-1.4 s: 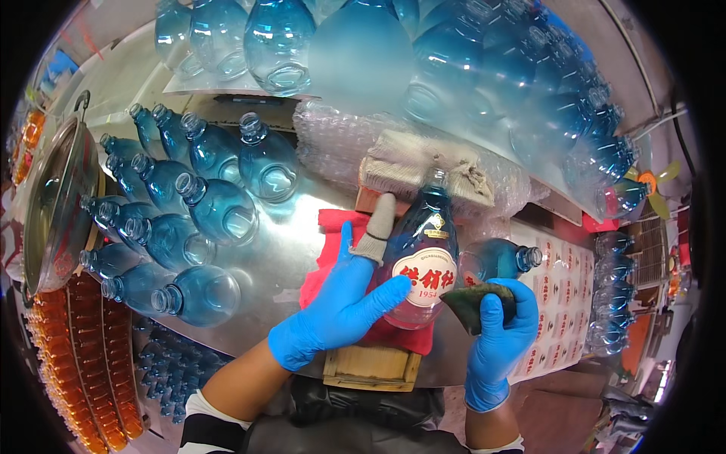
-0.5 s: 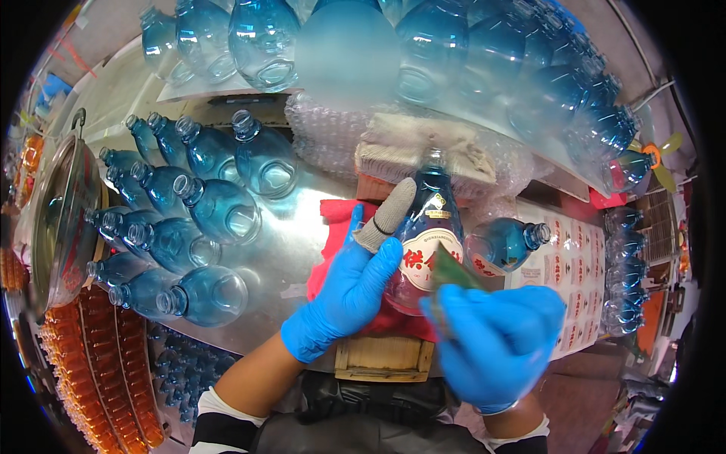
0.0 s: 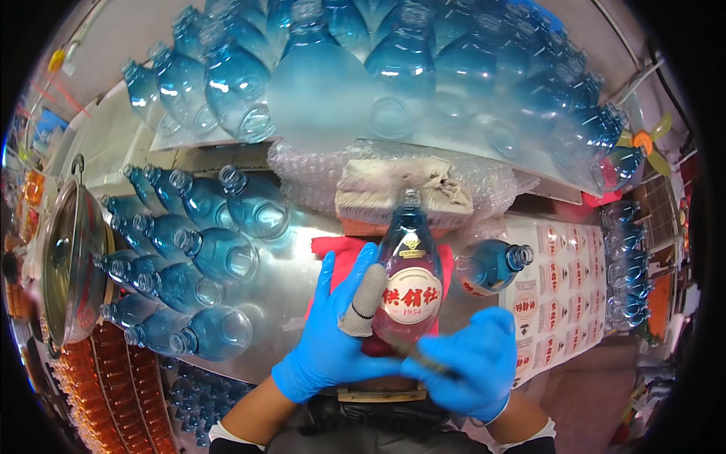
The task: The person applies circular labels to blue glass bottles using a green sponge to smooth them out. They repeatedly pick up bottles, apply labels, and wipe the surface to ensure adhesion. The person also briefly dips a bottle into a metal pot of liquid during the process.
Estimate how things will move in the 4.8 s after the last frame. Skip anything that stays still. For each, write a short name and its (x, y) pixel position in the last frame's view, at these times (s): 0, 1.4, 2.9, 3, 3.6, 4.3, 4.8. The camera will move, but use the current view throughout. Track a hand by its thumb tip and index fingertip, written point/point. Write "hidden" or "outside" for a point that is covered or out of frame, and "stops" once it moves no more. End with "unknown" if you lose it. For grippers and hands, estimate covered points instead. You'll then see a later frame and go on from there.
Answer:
blue glass bottle with round label: (408, 278) (404, 274) (406, 271) (401, 272) (400, 273) (389, 266) (395, 268)
flat green scraper sponge: (417, 355) (455, 318) (425, 373) (430, 370) (477, 323) (439, 321) (464, 317)
left hand: (414, 361)/(391, 262) (428, 338)/(405, 250) (411, 332)/(361, 250) (411, 336)/(357, 249) (399, 338)/(340, 233) (388, 332)/(336, 234) (395, 331)/(350, 244)
right hand: (415, 364)/(419, 347) (465, 304)/(462, 288) (418, 382)/(421, 378) (426, 377)/(437, 368) (460, 328)/(484, 315) (445, 348)/(442, 354) (454, 318)/(480, 304)

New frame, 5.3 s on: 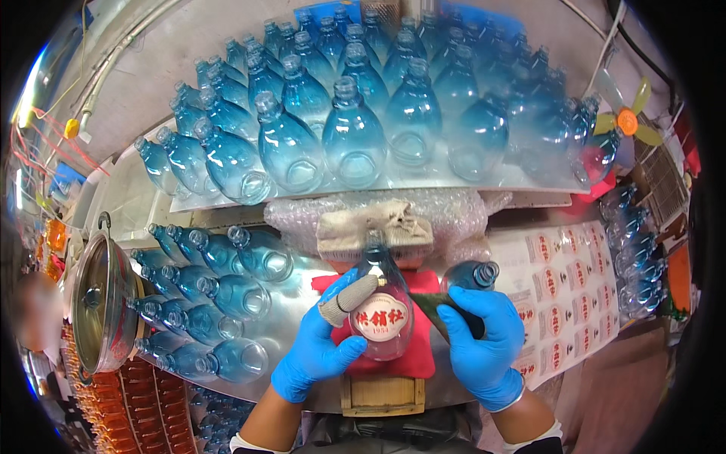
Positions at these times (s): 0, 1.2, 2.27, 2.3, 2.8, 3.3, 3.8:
blue glass bottle with round label: (381, 304) (576, 433) hidden hidden hidden hidden hidden
flat green scraper sponge: (447, 312) hidden (556, 365) (555, 366) hidden hidden hidden
left hand: (369, 338)/(365, 280) (368, 269)/(370, 230) (519, 251)/(508, 228) (522, 253)/(511, 229) (387, 321)/(389, 288) (84, 342)/(84, 351) (113, 314)/(112, 278)
right hand: (440, 315)/(454, 295) (586, 445)/(591, 433) (568, 354)/(568, 359) (569, 355)/(569, 359) (597, 385)/(588, 380) (597, 347)/(593, 324) (482, 353)/(461, 327)

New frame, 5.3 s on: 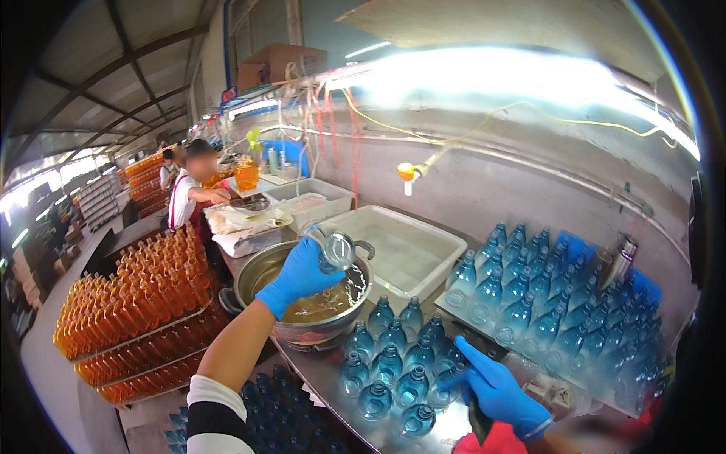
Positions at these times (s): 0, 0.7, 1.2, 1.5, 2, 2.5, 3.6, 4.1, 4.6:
flat green scraper sponge: (479, 422) outside outside outside hidden hidden outside outside (540, 449)
blue glass bottle: (334, 249) (518, 438) (520, 434) (518, 428) (515, 427) (515, 427) (524, 428) stops
blue glass bottle: (417, 420) (420, 416) (353, 306) (303, 273) hidden hidden (422, 313) (422, 313) hidden
round white label with red characters: hidden hidden hidden hidden hidden hidden (602, 441) (534, 451) (525, 436)
left hand: (339, 274)/(332, 237) (435, 418)/(438, 403) (332, 279)/(336, 283) (295, 248)/(294, 253) (306, 267)/(315, 269) (399, 284)/(400, 264) outside/(518, 417) outside/(525, 402) (522, 449)/(524, 406)
right hand: (467, 377)/(457, 343) (528, 438)/(516, 432) (515, 437)/(533, 420) (512, 452)/(538, 434) unknown

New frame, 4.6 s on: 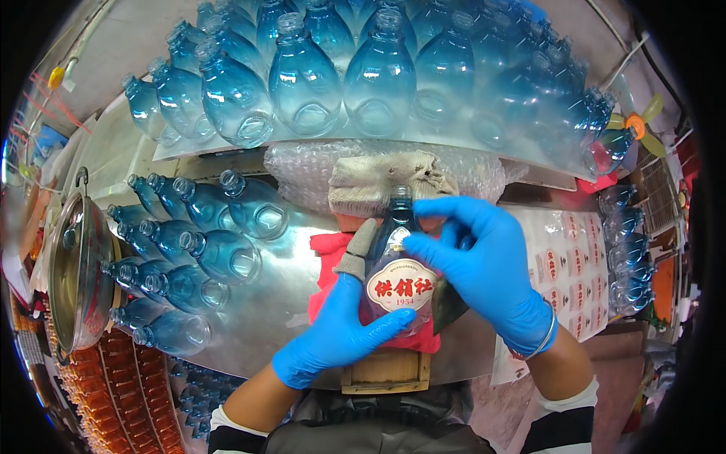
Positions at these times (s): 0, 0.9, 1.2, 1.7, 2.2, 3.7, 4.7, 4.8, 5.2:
flat green scraper sponge: (447, 306) (424, 368) (436, 363) (437, 361) (436, 357) (443, 327) (392, 358) (432, 338) (438, 343)
round white label with red characters: (402, 287) (402, 287) (400, 279) (405, 267) (400, 266) hidden (403, 279) (401, 278) (391, 281)
left hand: (411, 316)/(370, 225) (403, 252)/(396, 224) (375, 283)/(369, 221) (384, 309)/(362, 225) (379, 307)/(360, 231) unknown
right hand: (418, 243)/(422, 213) (404, 314)/(427, 250) (422, 297)/(435, 239) (418, 299)/(435, 237) (416, 298)/(432, 236) (448, 312)/(461, 305) (413, 375)/(388, 376) (440, 360)/(432, 364) (441, 355)/(449, 343)

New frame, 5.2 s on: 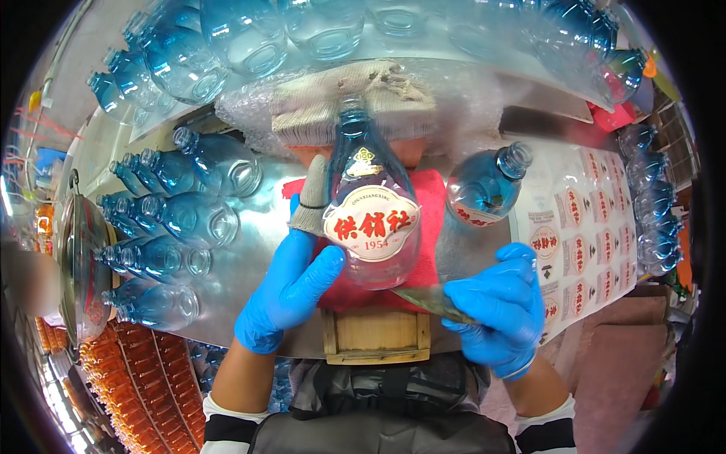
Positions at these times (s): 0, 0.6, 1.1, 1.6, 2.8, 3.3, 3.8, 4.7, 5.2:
flat green scraper sponge: (433, 303) (383, 307) (417, 316) (455, 280) (410, 306) (424, 296) (410, 325) (444, 302) (441, 299)
blue glass bottle: (372, 204) (385, 196) (381, 202) (375, 199) (372, 202) (372, 201) (373, 200) (372, 194) (371, 191)
round white label with red characters: (371, 225) (392, 208) (392, 213) (379, 204) (377, 228) (376, 227) (378, 218) (372, 197) (374, 197)
left hand: (347, 256)/(321, 181) (318, 232)/(333, 195) (365, 255)/(325, 174) (342, 248)/(320, 194) (357, 228)/(326, 144) (354, 221)/(332, 160) (366, 269)/(326, 167) (344, 235)/(319, 152) (361, 249)/(322, 147)
right hand: (439, 318)/(445, 302) (390, 342)/(356, 338) (424, 344)/(399, 342) (467, 273)/(483, 243) (388, 248)/(416, 164) (399, 227)/(409, 164) (394, 264)/(426, 255) (419, 228)/(423, 233) (419, 225)/(423, 228)

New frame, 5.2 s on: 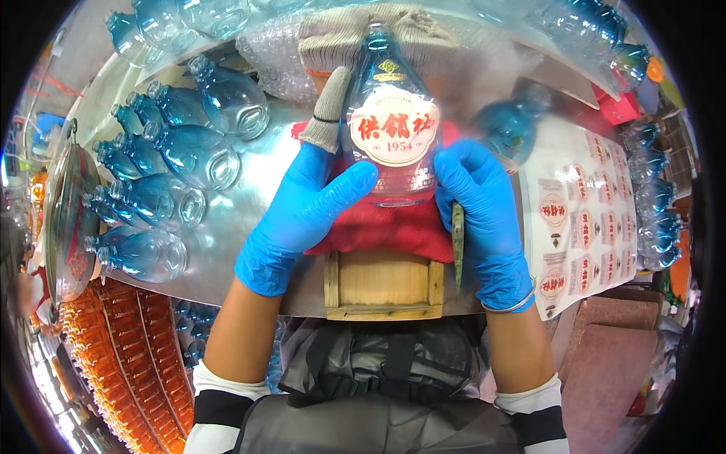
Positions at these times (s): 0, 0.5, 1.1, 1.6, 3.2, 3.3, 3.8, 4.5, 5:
flat green scraper sponge: (458, 243) (439, 211) (389, 229) (443, 214) (440, 254) (440, 252) (441, 253) (436, 251) (439, 257)
blue glass bottle: (391, 119) (390, 121) (404, 126) (393, 118) (391, 124) (391, 124) (391, 132) stops
round white label with red characters: (394, 126) (397, 134) (414, 137) (402, 134) (401, 152) (401, 151) (397, 163) (395, 163) (399, 156)
left hand: (381, 169)/(343, 77) (386, 186)/(345, 86) (328, 141)/(346, 109) (380, 230)/(330, 89) (417, 133)/(381, 111) (418, 129)/(382, 111) (401, 112)/(401, 113) (396, 109)/(391, 115) (367, 68)/(393, 95)
right hand: (438, 160)/(440, 167) (432, 199)/(452, 190) (412, 261)/(373, 224) (454, 243)/(425, 219) (386, 194)/(418, 126) (385, 193)/(416, 124) (382, 201)/(412, 126) (380, 201)/(411, 129) (382, 199)/(416, 125)

